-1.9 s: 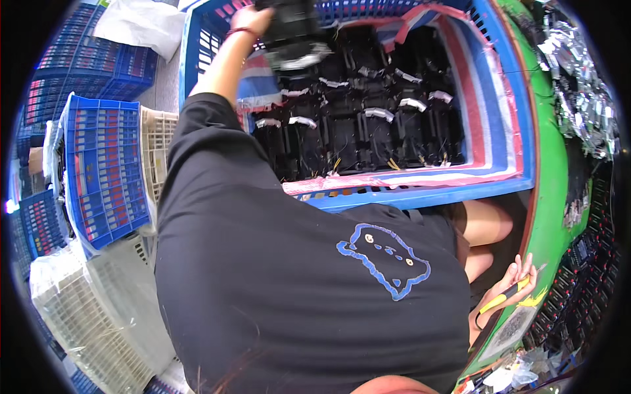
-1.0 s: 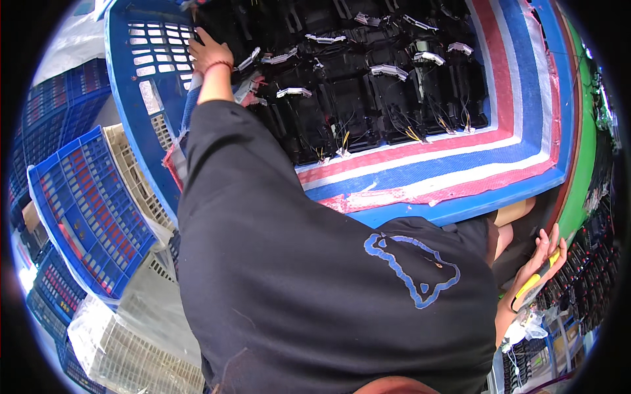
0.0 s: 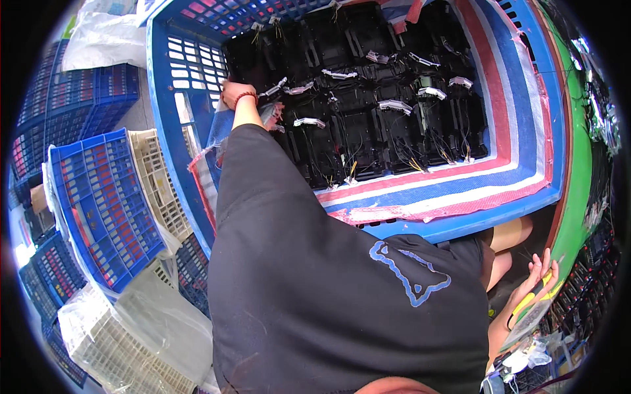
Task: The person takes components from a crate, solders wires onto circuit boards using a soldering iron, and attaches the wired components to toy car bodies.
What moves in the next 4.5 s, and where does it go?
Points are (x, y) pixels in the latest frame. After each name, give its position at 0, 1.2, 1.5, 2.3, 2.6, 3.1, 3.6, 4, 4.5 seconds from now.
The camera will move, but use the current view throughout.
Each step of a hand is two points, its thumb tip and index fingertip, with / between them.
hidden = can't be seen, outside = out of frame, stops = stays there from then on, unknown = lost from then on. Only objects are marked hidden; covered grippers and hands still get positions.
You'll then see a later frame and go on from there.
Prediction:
black toy car body: (250, 65) (267, 143) (267, 122) (313, 126) (321, 88) (328, 96) (328, 96) (323, 89) (246, 60)
left hand: (243, 86)/(227, 82) (236, 154)/(227, 157) (245, 136)/(234, 138) (276, 134)/(269, 138) (297, 101)/(288, 103) (238, 120)/(246, 123) (280, 131)/(293, 135) (308, 102)/(293, 101) (228, 71)/(218, 72)

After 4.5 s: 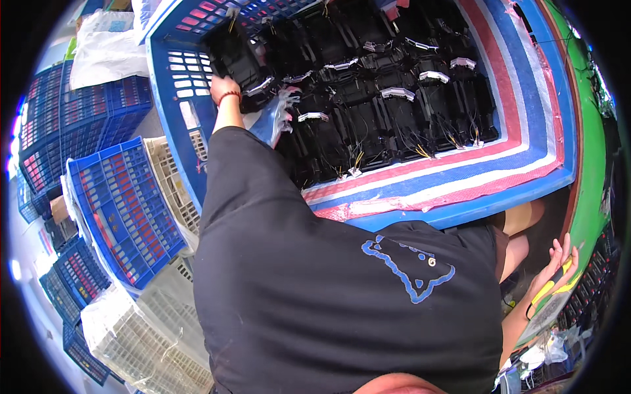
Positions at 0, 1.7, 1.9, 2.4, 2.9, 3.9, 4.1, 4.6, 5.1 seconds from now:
black toy car body: (240, 65) (253, 65) (251, 63) (254, 65) (255, 63) (259, 66) (253, 69) (262, 59) (269, 57)
yellow and black soldering iron: (554, 278) (562, 288) (560, 289) (556, 290) (557, 294) (555, 306) (555, 299) (560, 298) (527, 317)
left hand: (228, 76)/(220, 78) (277, 82)/(266, 69) (263, 79)/(249, 69) (276, 92)/(262, 85) (286, 77)/(273, 63) (282, 103)/(266, 87) (273, 108)/(263, 94) (285, 101)/(271, 89) (312, 71)/(300, 65)
right hand: (563, 250)/(572, 246) (570, 253)/(582, 249) (570, 253)/(582, 249) (566, 254)/(578, 251) (568, 255)/(579, 252) (567, 276)/(575, 275) (567, 267)/(576, 265) (571, 263)/(582, 261) (545, 295)/(555, 294)

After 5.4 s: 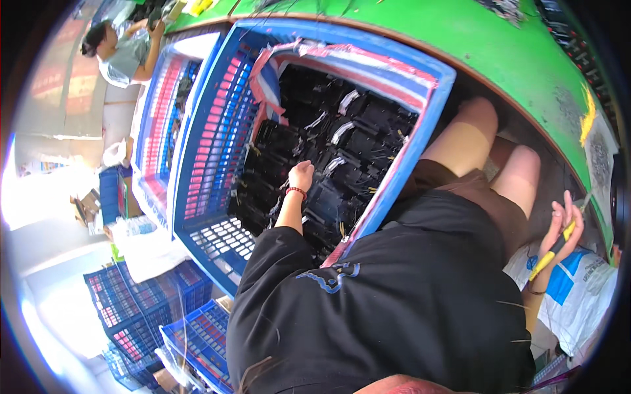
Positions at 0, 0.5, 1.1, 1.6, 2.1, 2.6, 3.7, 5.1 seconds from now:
yellow and black soldering iron: (554, 248) (560, 259) (588, 176) (586, 179) (587, 176) (588, 179) (578, 145) (604, 226)
left hand: (311, 166)/(309, 162) (480, 171)/(481, 168) (468, 190)/(467, 188) (484, 158)/(485, 154) (520, 77)/(525, 75) (536, 50)/(546, 54) (532, 67)/(535, 63) (539, 105)/(545, 106)
right hand: (561, 213)/(573, 205) (568, 232)/(579, 228) (580, 168)/(585, 158) (582, 164)/(587, 159) (589, 159)/(595, 154) (582, 150)/(588, 146) (571, 119)/(576, 114) (602, 205)/(603, 205)

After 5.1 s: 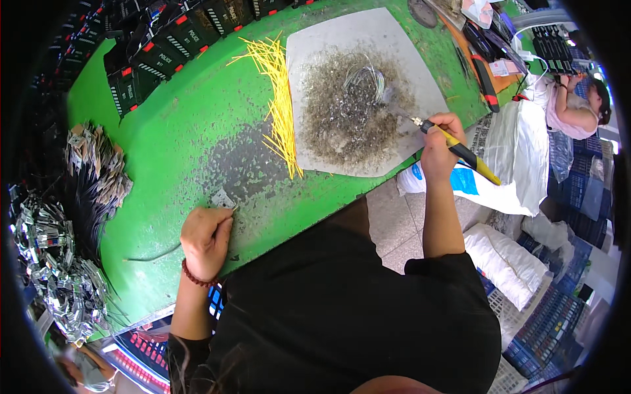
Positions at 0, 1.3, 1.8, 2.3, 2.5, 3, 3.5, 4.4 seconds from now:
yellow and black soldering iron: (456, 148) (310, 198) (306, 203) (380, 195) (421, 183) (427, 180) (404, 182) (398, 185)
short yellow wire: (234, 211) (214, 205) (214, 205) (213, 210) (212, 211) stops
bunch of yellow wires: (279, 98) (279, 98) (279, 98) (279, 98) (279, 98) (248, 122) (250, 112) (250, 112)
left hand: (226, 219)/(228, 214) (216, 203)/(213, 206) (216, 204)/(214, 206) (220, 209)/(217, 210) (265, 170)/(266, 161) (195, 149)/(198, 140) (223, 132)/(217, 130) (214, 133)/(212, 129)
right hand: (429, 127)/(432, 121) (275, 200)/(278, 181) (276, 207)/(281, 184) (350, 188)/(358, 167) (394, 167)/(397, 151) (401, 165)/(405, 151) (376, 168)/(380, 154) (365, 171)/(368, 155)

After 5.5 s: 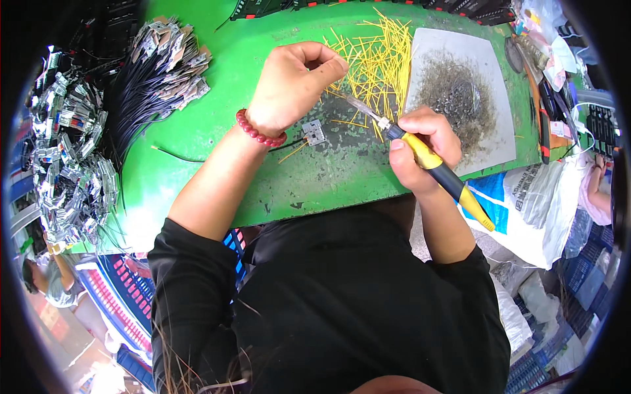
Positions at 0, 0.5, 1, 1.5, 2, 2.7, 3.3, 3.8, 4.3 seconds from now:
yellow and black soldering iron: (432, 164) (433, 163) (512, 187) (509, 178) (514, 188) (411, 173) (414, 173) (375, 164) (386, 161)
short yellow wire: (338, 81) (337, 81) (299, 115) (300, 155) (301, 154) (308, 142) (311, 140) hidden hidden
left hand: (345, 66)/(341, 68) (341, 66)/(337, 68) (289, 122)/(288, 116) (290, 154)/(291, 155) (292, 159)/(290, 157) (300, 147)/(298, 148) (303, 145)/(300, 147) (314, 148)/(309, 147) (58, 176)/(51, 172)
right hand: (390, 142)/(404, 124) (390, 138)/(402, 122) (500, 159)/(501, 156) (495, 149)/(496, 148) (501, 164)/(504, 161) (375, 166)/(384, 149) (376, 161)/(383, 146) (343, 132)/(335, 120) (355, 132)/(352, 115)

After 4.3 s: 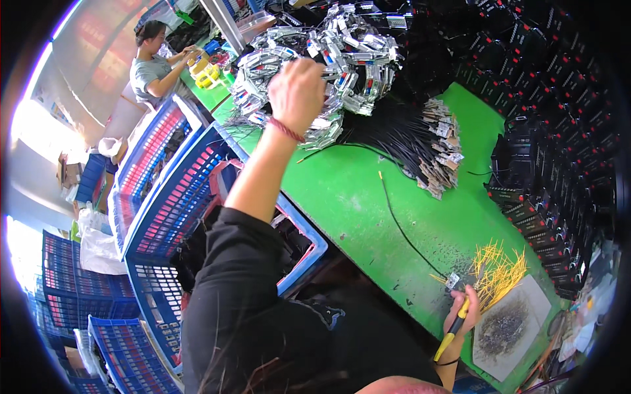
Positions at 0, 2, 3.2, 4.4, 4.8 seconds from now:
yellow and black soldering iron: (456, 323) (487, 334) (459, 324) stops
chrome light piece with black wires: hidden (500, 281) (405, 205) (407, 194) (407, 195)
left hand: (323, 81)/(324, 70) (516, 267)/(529, 258) (446, 283)/(453, 281) (445, 285)/(447, 284) (449, 289)/(449, 287)
right hand: (459, 296)/(467, 287) (484, 311)/(500, 311) (455, 299)/(465, 291) (453, 299)/(474, 292) (457, 301)/(476, 297)

